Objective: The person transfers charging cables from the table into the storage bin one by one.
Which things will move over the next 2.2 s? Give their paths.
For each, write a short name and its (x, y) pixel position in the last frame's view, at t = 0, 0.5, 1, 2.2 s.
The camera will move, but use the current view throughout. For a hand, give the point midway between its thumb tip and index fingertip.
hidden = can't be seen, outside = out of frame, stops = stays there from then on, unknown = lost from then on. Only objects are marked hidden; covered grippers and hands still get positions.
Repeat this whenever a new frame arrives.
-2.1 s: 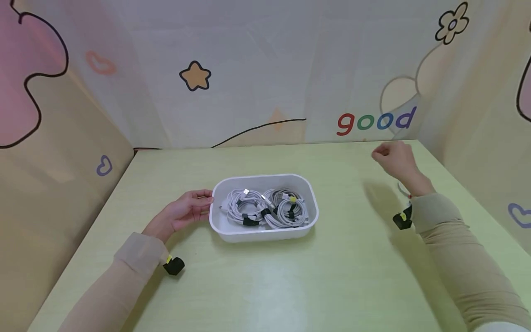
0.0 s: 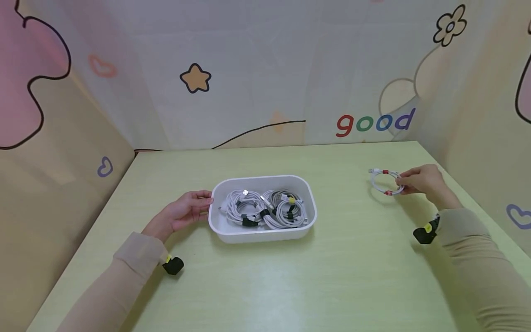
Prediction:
coiled white cable with red ties: (387, 182) (370, 175) (352, 171) (317, 169)
right hand: (391, 178) (374, 172) (357, 168) (326, 164)

